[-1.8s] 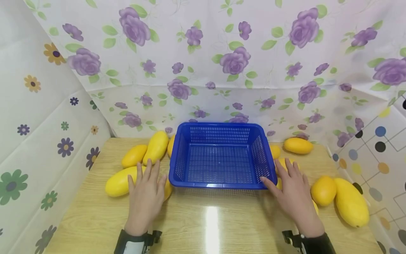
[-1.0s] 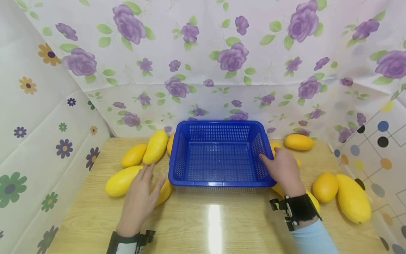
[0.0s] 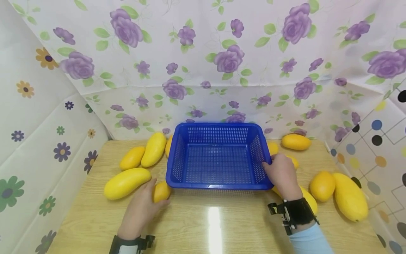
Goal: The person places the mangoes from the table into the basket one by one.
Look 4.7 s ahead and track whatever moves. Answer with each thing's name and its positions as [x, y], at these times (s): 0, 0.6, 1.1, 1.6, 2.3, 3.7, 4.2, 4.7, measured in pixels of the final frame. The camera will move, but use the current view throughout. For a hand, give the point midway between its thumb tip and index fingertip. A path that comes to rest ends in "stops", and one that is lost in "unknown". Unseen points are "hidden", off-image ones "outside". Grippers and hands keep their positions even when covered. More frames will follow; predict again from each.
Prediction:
small orange mango: [160, 192] [160, 191] [148, 180] [169, 150] [199, 160] [200, 176] stops
left hand: [162, 187] [162, 188] [149, 177] [170, 148] [198, 160] [199, 172] [197, 172] [180, 154]

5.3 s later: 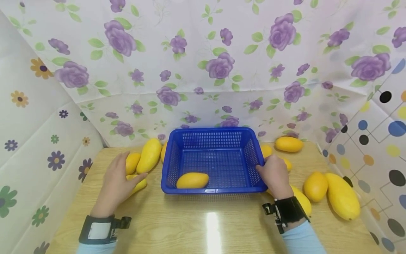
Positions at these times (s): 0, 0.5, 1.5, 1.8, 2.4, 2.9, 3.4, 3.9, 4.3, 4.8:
large yellow mango: [132, 185] [125, 186] [126, 189] [128, 192] [129, 167] [158, 139] [180, 132] [198, 145] [201, 148] [199, 154]
left hand: [137, 161] [128, 175] [128, 188] [129, 193] [129, 170] [156, 139] [180, 133] [197, 144] [200, 148] [197, 155]

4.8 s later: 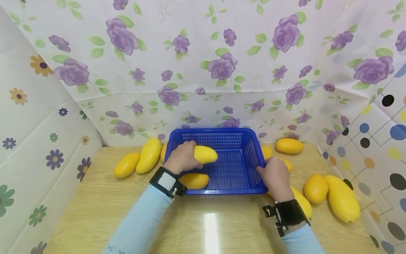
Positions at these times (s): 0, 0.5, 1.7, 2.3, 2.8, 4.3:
large yellow mango: [200, 155] [198, 161] [198, 166] [197, 166] stops
left hand: [198, 155] [196, 162] [194, 163] [194, 161] [175, 129] [152, 151]

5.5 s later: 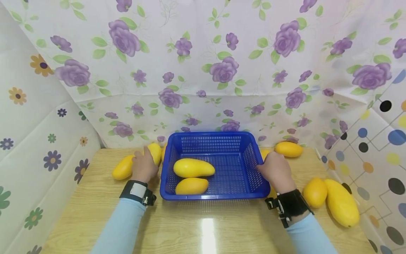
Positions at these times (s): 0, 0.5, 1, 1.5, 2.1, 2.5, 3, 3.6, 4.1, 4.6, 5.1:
long yellow mango: [152, 155] [151, 159] [148, 151] [164, 127] [199, 128] [202, 139] [200, 147] [201, 152] stops
left hand: [150, 155] [150, 162] [147, 152] [160, 127] [192, 127] [197, 138] [198, 145] [194, 149] [194, 149] [191, 144] [170, 127]

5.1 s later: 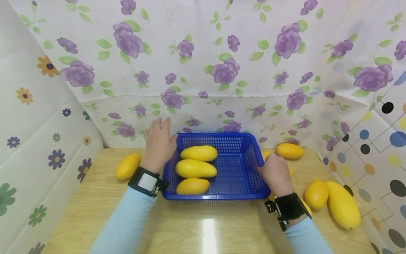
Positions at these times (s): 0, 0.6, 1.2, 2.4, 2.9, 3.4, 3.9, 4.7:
small orange mango: [128, 167] [128, 167] [128, 167] [134, 161] [141, 148] [160, 130] [185, 131] [193, 142]
left hand: [172, 127] [144, 133] [137, 152] [132, 161] [138, 147] [156, 130] [180, 131] [190, 139]

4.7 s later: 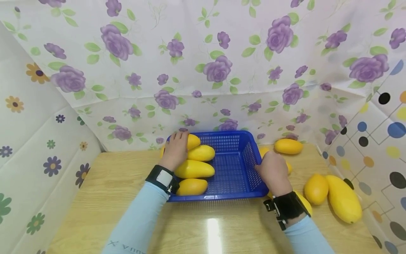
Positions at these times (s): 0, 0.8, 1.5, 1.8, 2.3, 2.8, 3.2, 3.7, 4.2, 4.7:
small orange mango: [162, 152] [162, 152] [162, 152] [162, 152] [162, 152] [162, 154] [154, 158] [141, 165] [145, 143] [183, 144]
left hand: [186, 139] [171, 129] [150, 140] [154, 145] [161, 149] [165, 148] [152, 160] [140, 167] [143, 146] [176, 144]

